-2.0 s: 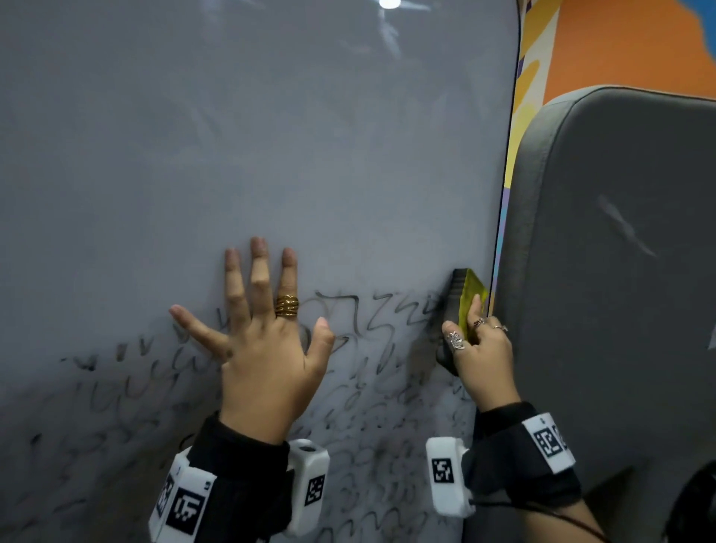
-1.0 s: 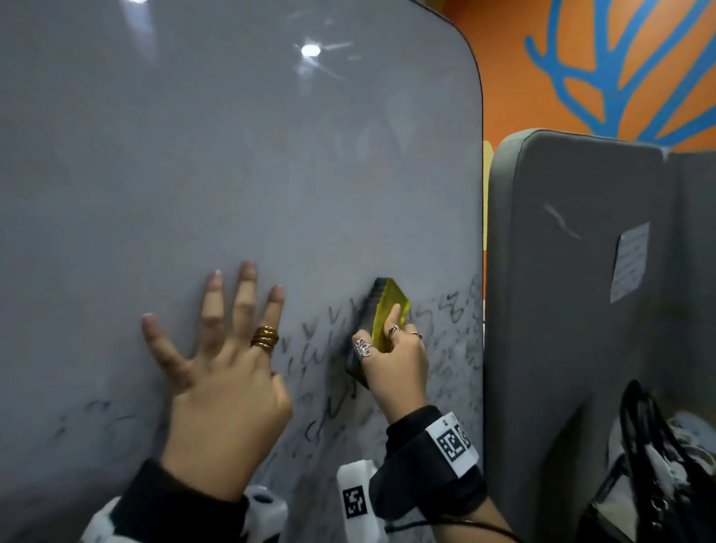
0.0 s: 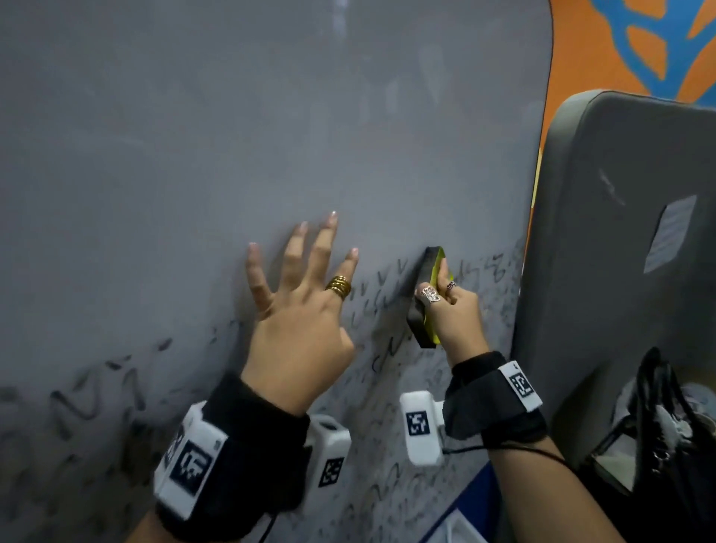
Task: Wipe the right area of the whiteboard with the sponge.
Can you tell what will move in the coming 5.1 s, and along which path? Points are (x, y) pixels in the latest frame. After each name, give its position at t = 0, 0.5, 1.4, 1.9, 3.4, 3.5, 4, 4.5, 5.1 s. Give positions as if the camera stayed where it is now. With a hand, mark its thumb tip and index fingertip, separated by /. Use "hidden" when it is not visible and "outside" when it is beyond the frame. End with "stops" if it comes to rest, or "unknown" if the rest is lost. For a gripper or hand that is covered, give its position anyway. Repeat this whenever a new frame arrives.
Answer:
yellow and black sponge eraser: (426, 296) (382, 311) (315, 355) (146, 439) outside outside outside outside hidden
left hand: (331, 319)/(357, 238) (269, 352)/(292, 271) (61, 421)/(107, 286) outside outside outside unknown
right hand: (413, 285)/(430, 266) (359, 304)/(393, 272) (291, 337)/(333, 312) (92, 435)/(182, 354) outside outside outside unknown

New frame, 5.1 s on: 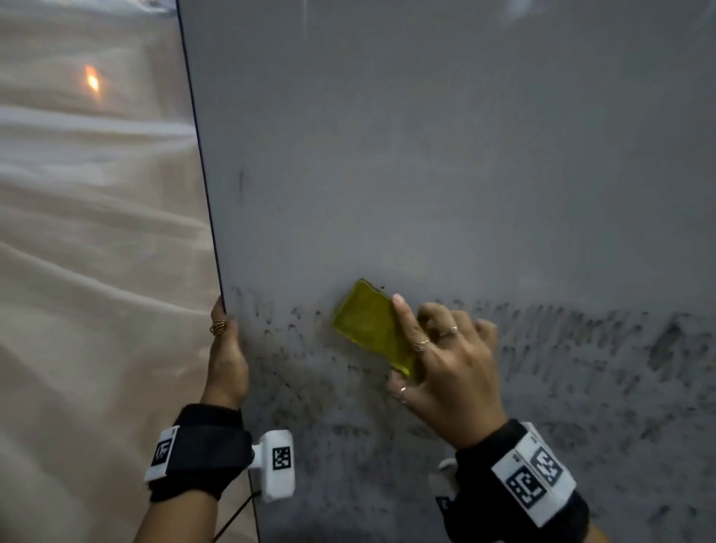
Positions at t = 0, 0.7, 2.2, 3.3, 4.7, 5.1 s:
yellow and black sponge eraser: (383, 329) (388, 308) (275, 343) (466, 330) (472, 316) (565, 342)
left hand: (233, 312)/(235, 288) (222, 310)/(233, 288) (207, 327)/(248, 306) (310, 355)/(307, 309) (412, 344)/(380, 296) (439, 355)/(414, 302)
right hand: (396, 371)/(398, 295) (376, 301)/(384, 303) (281, 373)/(259, 343) (469, 350)/(433, 320) (467, 365)/(440, 306) (573, 374)/(534, 324)

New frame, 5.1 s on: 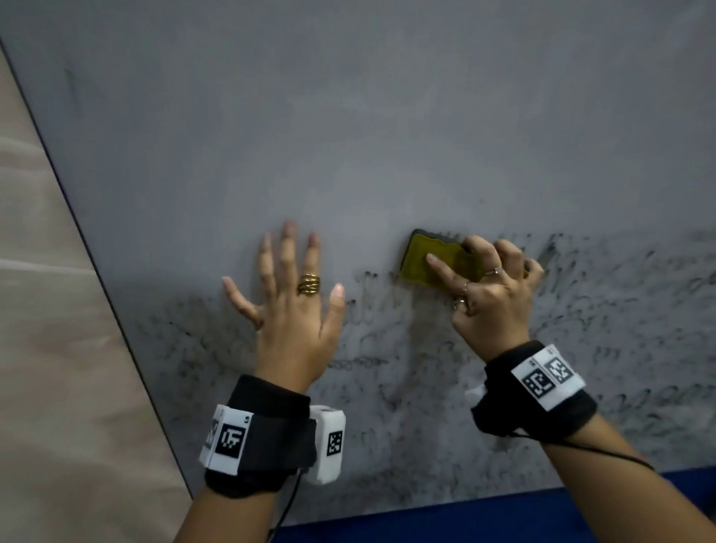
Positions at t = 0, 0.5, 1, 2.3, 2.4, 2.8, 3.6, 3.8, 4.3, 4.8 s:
yellow and black sponge eraser: (459, 265) (499, 271) (466, 271) (499, 280) (531, 276) (539, 284) (520, 273) (553, 264) (557, 248) (575, 265)
left hand: (338, 285)/(315, 234) (368, 275)/(352, 231) (422, 267)/(407, 219) (432, 288)/(441, 226) (436, 285)/(445, 223) (445, 287)/(460, 224) (450, 304)/(465, 226) (450, 304)/(462, 224) (425, 309)/(450, 238) (451, 306)/(454, 234)
right hand: (465, 294)/(432, 250) (503, 298)/(475, 253) (473, 295)/(444, 247) (501, 261)/(521, 243) (534, 254)/(555, 243) (540, 258)/(543, 259) (521, 245)/(539, 242) (544, 234)/(553, 244) (549, 215)/(552, 232) (567, 232)/(577, 239)

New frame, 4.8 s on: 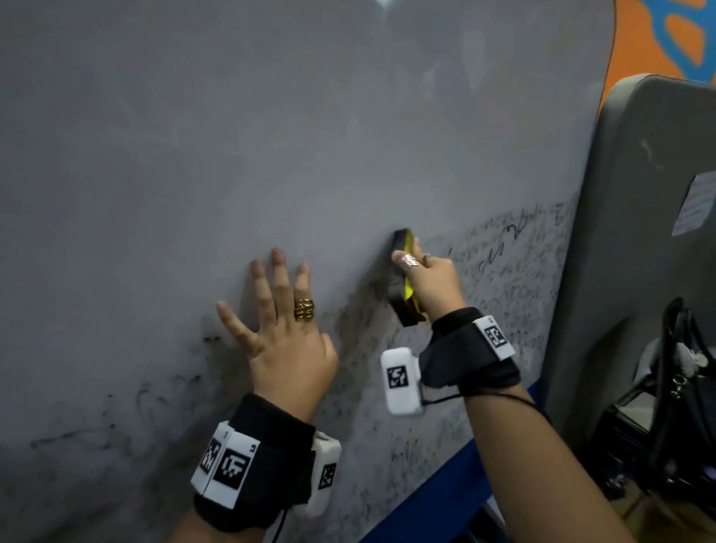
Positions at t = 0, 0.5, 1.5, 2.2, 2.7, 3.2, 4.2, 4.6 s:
yellow and black sponge eraser: (405, 277) (426, 288) (498, 251) (490, 254) (518, 246) (531, 242) (550, 237) (573, 221)
left hand: (312, 347)/(296, 273) (382, 252)/(393, 196) (445, 244)/(459, 200) (457, 252)/(447, 213) (496, 237)/(490, 211) (496, 243)/(500, 197) (532, 219)/(530, 192) (540, 220)/(545, 189)
right hand: (391, 250)/(401, 253) (412, 265)/(409, 264) (486, 233)/(479, 229) (485, 233)/(486, 229) (509, 229)/(503, 226) (522, 226)/(516, 227) (543, 222)/(535, 222) (558, 204)/(562, 215)

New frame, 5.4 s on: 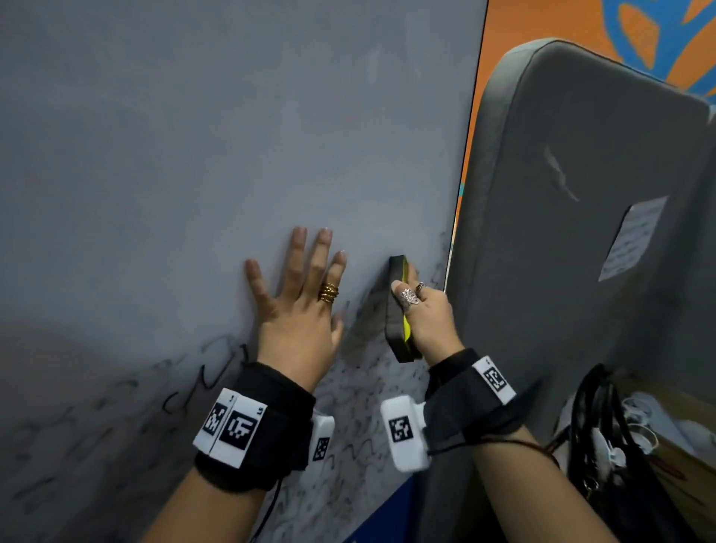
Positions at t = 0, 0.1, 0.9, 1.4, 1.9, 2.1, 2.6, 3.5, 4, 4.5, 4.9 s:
yellow and black sponge eraser: (399, 309) (414, 298) (446, 283) (414, 320) (385, 326) (372, 339) (313, 376) (325, 347) (322, 361) (229, 429) (163, 467)
left hand: (342, 312)/(339, 246) (342, 310)/(338, 245) (336, 317)/(333, 250) (334, 312)/(346, 244) (315, 307)/(339, 246) (270, 326)/(287, 248) (225, 331)/(247, 248) (105, 400)/(135, 287) (107, 397)/(134, 293) (6, 451)/outside outside
right hand: (394, 282)/(393, 282) (400, 263)/(397, 275) (442, 257)/(439, 263) (405, 289)/(400, 284) (377, 296)/(373, 308) (362, 302)/(362, 321) (308, 342)/(298, 342) (314, 306)/(312, 317) (309, 330)/(312, 323) (215, 388)/(218, 378) (148, 427)/(185, 397)

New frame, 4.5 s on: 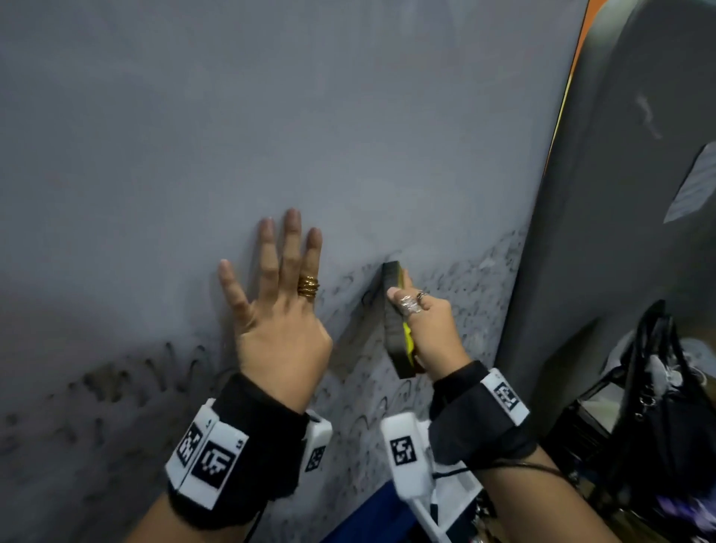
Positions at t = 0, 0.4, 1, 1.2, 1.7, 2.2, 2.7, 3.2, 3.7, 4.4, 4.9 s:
yellow and black sponge eraser: (398, 319) (362, 340) (370, 320) (391, 307) (295, 364) (303, 346) (344, 322) (286, 369) (259, 377) (177, 411) (145, 430)
left hand: (301, 311)/(306, 221) (294, 312)/(309, 227) (285, 306)/(302, 227) (290, 305)/(308, 228) (147, 376)/(164, 268) (140, 368)/(150, 268) (146, 360)/(152, 270) (95, 409)/(33, 303) outside outside outside
right hand: (388, 290)/(383, 286) (355, 312)/(363, 298) (364, 286)/(366, 308) (374, 273)/(371, 286) (279, 327)/(286, 326) (299, 306)/(290, 324) (338, 285)/(335, 309) (264, 333)/(295, 313) (237, 340)/(261, 333) (151, 365)/(177, 353) (123, 389)/(175, 356)

